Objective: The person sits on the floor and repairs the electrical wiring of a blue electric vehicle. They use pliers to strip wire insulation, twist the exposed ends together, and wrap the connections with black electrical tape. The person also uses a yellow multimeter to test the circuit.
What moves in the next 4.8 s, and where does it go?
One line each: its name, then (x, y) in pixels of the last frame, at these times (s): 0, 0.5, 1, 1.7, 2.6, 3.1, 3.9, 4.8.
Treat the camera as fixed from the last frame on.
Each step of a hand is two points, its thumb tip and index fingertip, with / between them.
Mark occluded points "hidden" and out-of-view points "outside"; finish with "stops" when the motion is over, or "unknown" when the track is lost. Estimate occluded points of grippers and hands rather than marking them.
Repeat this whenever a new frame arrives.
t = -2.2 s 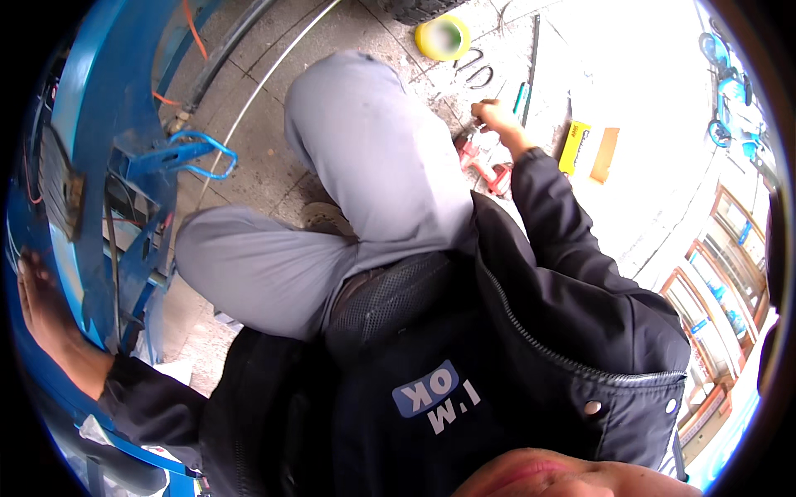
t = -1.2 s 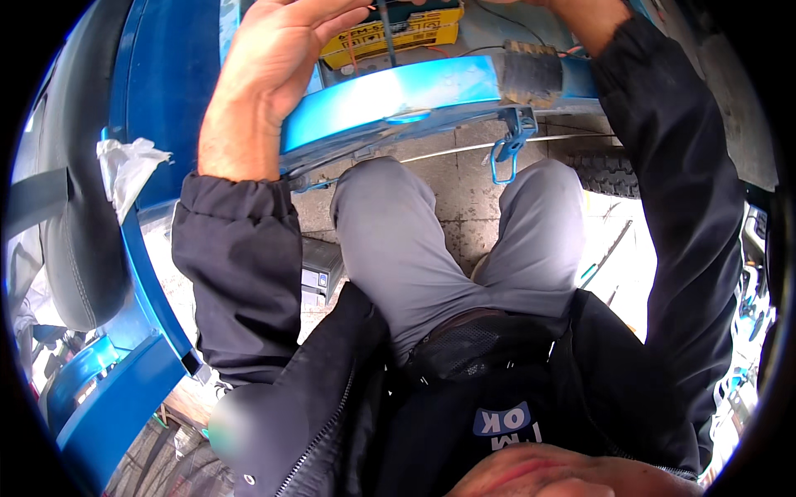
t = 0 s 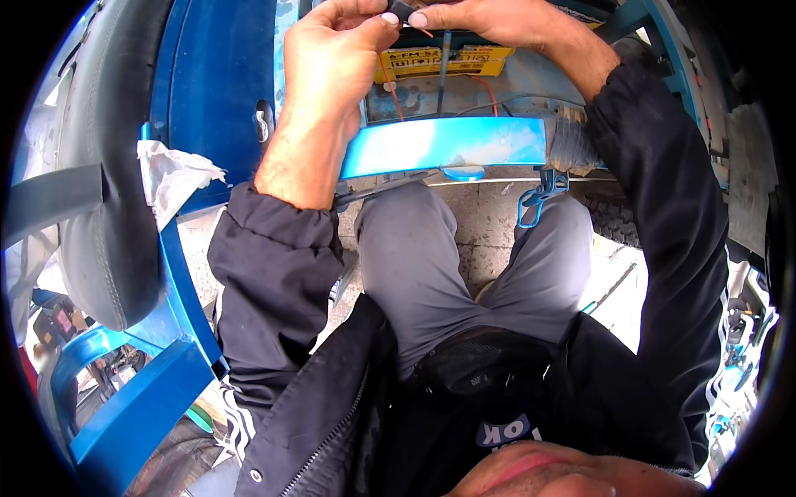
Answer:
black electrical tape roll: (402, 10) (404, 18) (408, 11) (411, 16) (408, 18) (412, 15) (408, 18) (420, 5)
left hand: (390, 20)/(377, 7) (391, 21)/(380, 10) (395, 21)/(382, 7) (395, 24)/(384, 15) (392, 30)/(375, 34) (401, 29)/(387, 20) (379, 19)/(377, 23) (400, 26)/(390, 29)
right hand: (412, 21)/(397, 11) (408, 34)/(394, 21) (408, 32)/(395, 20) (419, 32)/(405, 18) (422, 36)/(409, 19) (423, 35)/(413, 21) (419, 20)/(414, 10) (412, 8)/outside

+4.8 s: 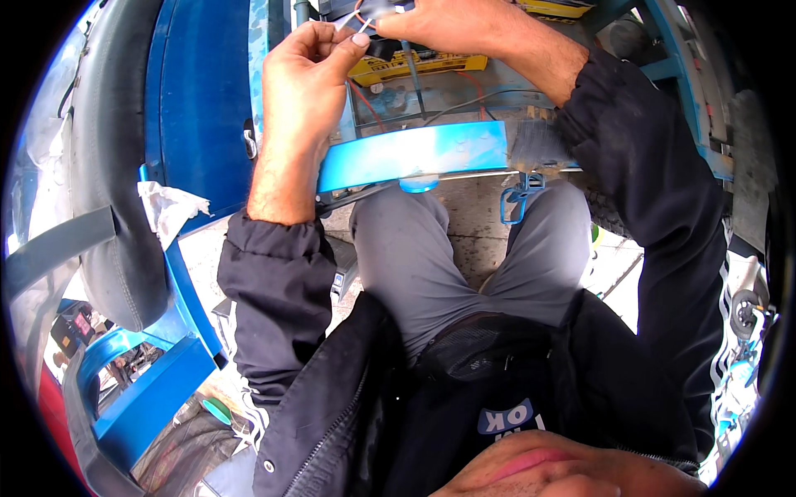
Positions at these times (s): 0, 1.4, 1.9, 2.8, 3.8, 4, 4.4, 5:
black electrical tape roll: (379, 14) (313, 32) (310, 33) (292, 42) (290, 38) (295, 36) (346, 29) hidden
orange and white spliced wire: (358, 92) hidden hidden hidden hidden hidden (347, 77) (359, 78)
left hand: (363, 37)/(355, 40) (303, 47)/(304, 50) (292, 44)/(286, 29) (292, 44)/(287, 45) (279, 49)/(272, 38) (290, 49)/(282, 39) (326, 29)/(330, 28) (346, 35)/(347, 35)
right hand: (369, 19)/outside (320, 29)/(311, 20) (321, 50)/(305, 29) (298, 48)/(297, 27) (327, 29)/(317, 20) (351, 34)/(338, 23) (359, 29)/(339, 16) (370, 10)/outside

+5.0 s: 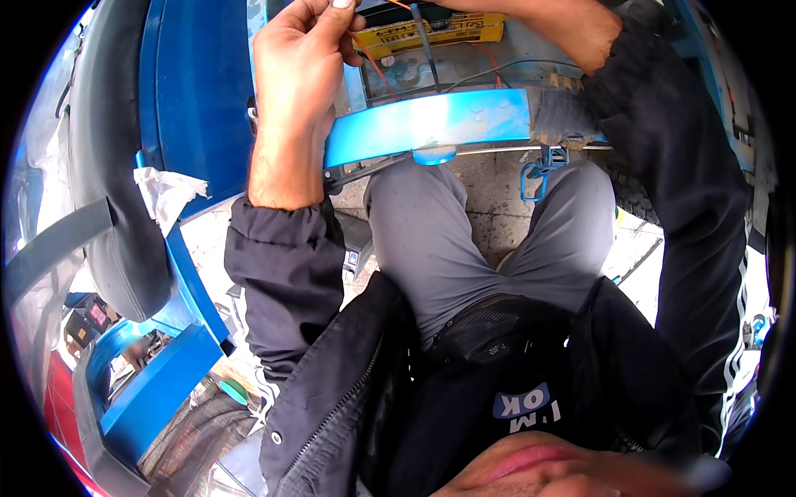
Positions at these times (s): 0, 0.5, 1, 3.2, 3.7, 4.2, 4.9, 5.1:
black electrical tape roll: hidden hidden (390, 13) hidden hidden hidden hidden (351, 15)
orange and white spliced wire: (364, 50) (365, 54) (372, 57) hidden (357, 23) (351, 45) (355, 46) (367, 41)
left hand: (347, 5)/(349, 6) outside outside outside (398, 7)/outside outside outside outside

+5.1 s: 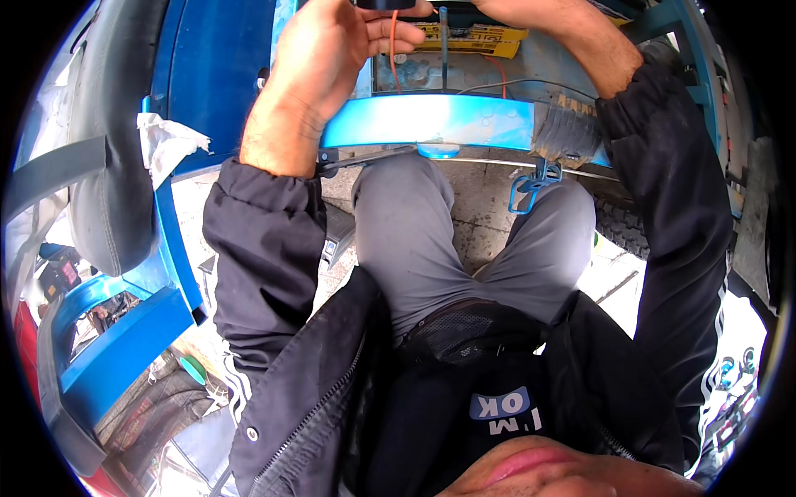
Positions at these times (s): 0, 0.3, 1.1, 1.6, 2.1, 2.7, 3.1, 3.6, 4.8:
black electrical tape roll: (386, 4) (412, 23) (421, 9) (428, 1) hidden hidden hidden hidden hidden
orange and white spliced wire: (393, 32) (381, 41) (388, 33) (390, 49) (378, 55) (386, 72) (380, 51) (374, 76) hidden
left hand: outside outside outside outside outside outside/(412, 17) outside/(401, 4) outside outside

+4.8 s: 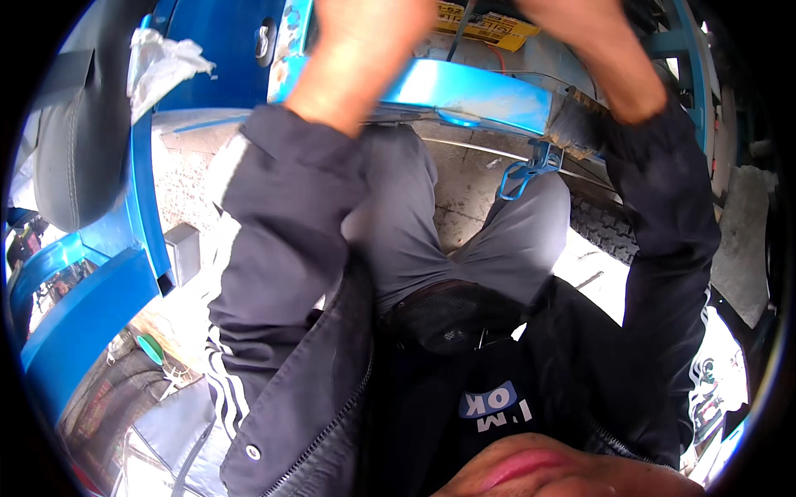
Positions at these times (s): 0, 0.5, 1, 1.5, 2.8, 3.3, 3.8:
black electrical tape roll: hidden hidden hidden hidden (529, 292) (510, 271) hidden
black-handled scissors: hidden hidden hidden hidden (548, 261) (542, 253) (536, 290)
orange and white spliced wire: hidden hidden (412, 7) outside hidden outside outside
right hand: outside outside outside outside (542, 281)/(538, 274) (535, 266)/(543, 253) (541, 303)/(544, 289)

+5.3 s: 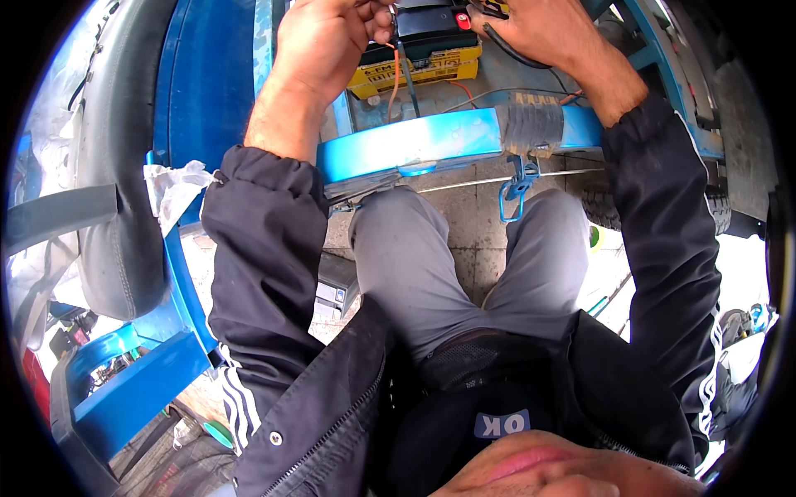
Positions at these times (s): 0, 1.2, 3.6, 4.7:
black-handled scissors: (493, 20) (646, 104) (502, 12) (388, 8)
orange and white spliced wire: (396, 60) (400, 97) hidden hidden
left hand: outside (456, 54)/(477, 36) (409, 30)/(417, 29) outside
right hand: (480, 17)/outside (643, 88)/(656, 46) (512, 41)/(491, 10) (440, 51)/(445, 27)

